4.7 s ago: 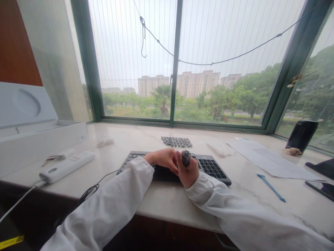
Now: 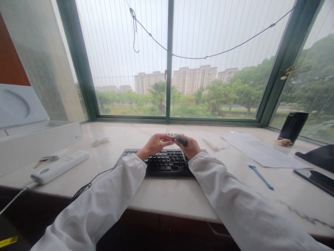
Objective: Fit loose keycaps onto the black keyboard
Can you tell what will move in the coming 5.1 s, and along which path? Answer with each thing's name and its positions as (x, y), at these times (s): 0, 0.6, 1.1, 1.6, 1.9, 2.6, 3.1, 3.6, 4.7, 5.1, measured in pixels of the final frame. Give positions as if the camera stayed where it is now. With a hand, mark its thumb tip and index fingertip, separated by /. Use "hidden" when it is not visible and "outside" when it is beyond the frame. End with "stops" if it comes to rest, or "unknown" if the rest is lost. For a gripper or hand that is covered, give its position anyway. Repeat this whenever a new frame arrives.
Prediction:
small black keycap: (173, 139) (163, 140) (163, 139) (165, 140) hidden hidden hidden hidden hidden hidden
left hand: (174, 142)/(174, 141) (164, 141)/(162, 140) (163, 141)/(162, 140) (165, 142)/(164, 139) (165, 143)/(163, 139) (165, 143)/(163, 139) (166, 143)/(163, 140) (165, 143)/(164, 141) (159, 143)/(159, 140) (160, 143)/(159, 140)
right hand: (175, 141)/(174, 138) (183, 138)/(182, 139) (189, 138)/(187, 139) (191, 139)/(189, 139) stops

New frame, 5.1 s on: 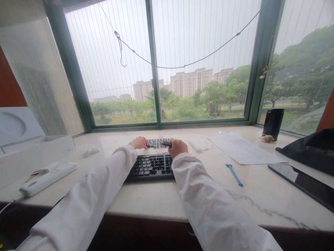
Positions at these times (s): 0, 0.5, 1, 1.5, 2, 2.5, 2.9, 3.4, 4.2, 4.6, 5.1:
left hand: (147, 149)/(147, 146) (147, 150)/(147, 147) (149, 147)/(149, 146) (153, 146)/(152, 146) (154, 145)/(151, 147) (153, 144)/(150, 145) (149, 150)/(148, 148) (148, 151)/(147, 149) (148, 149)/(148, 146) (148, 148)/(147, 145) (146, 145)/(144, 144)

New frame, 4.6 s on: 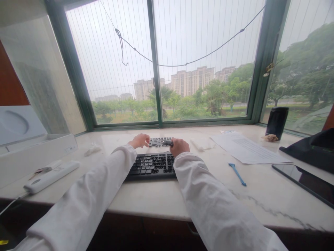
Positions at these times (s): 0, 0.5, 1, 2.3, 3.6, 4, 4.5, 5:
dark gray handled prying tool: (169, 143) (169, 144) (169, 144) (169, 144) (170, 142) (170, 142) (165, 133) (165, 138)
left hand: (149, 147)/(148, 144) (147, 144)/(146, 143) (146, 146)/(145, 146) (148, 146)/(148, 147) (150, 153)/(151, 152) (149, 157)/(149, 156) stops
right hand: (172, 144)/(173, 146) (172, 144)/(172, 146) (173, 144)/(172, 146) (172, 145)/(172, 146) (172, 143)/(172, 146) (167, 143)/(168, 144) (160, 130)/(161, 139) (160, 135)/(161, 142)

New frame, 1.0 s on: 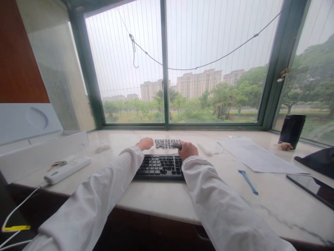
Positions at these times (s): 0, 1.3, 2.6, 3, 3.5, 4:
dark gray handled prying tool: (176, 146) (177, 146) (178, 144) (178, 144) (174, 135) (173, 140)
left hand: (153, 146)/(152, 147) (155, 147)/(155, 147) (159, 154)/(159, 153) (157, 157)/(157, 156) stops
right hand: (181, 146)/(180, 148) (180, 147)/(180, 148) (180, 145)/(179, 148) (175, 145)/(175, 146) (169, 132)/(169, 140) (168, 137)/(169, 143)

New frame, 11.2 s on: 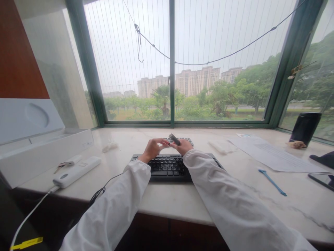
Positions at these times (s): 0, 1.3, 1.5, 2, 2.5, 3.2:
dark gray handled prying tool: (175, 139) (179, 145) (178, 146) (177, 147) hidden hidden
small black keycap: (168, 143) (160, 141) (158, 140) hidden hidden hidden
left hand: (169, 146)/(169, 144) (161, 142)/(159, 141) (159, 141)/(158, 140) (161, 139)/(161, 138) (162, 139)/(161, 138) (181, 139)/(181, 142)
right hand: (170, 145)/(172, 147) (185, 150)/(185, 148) (184, 150)/(185, 149) (184, 151)/(183, 148) (184, 151)/(183, 148) (184, 146)/(182, 139)

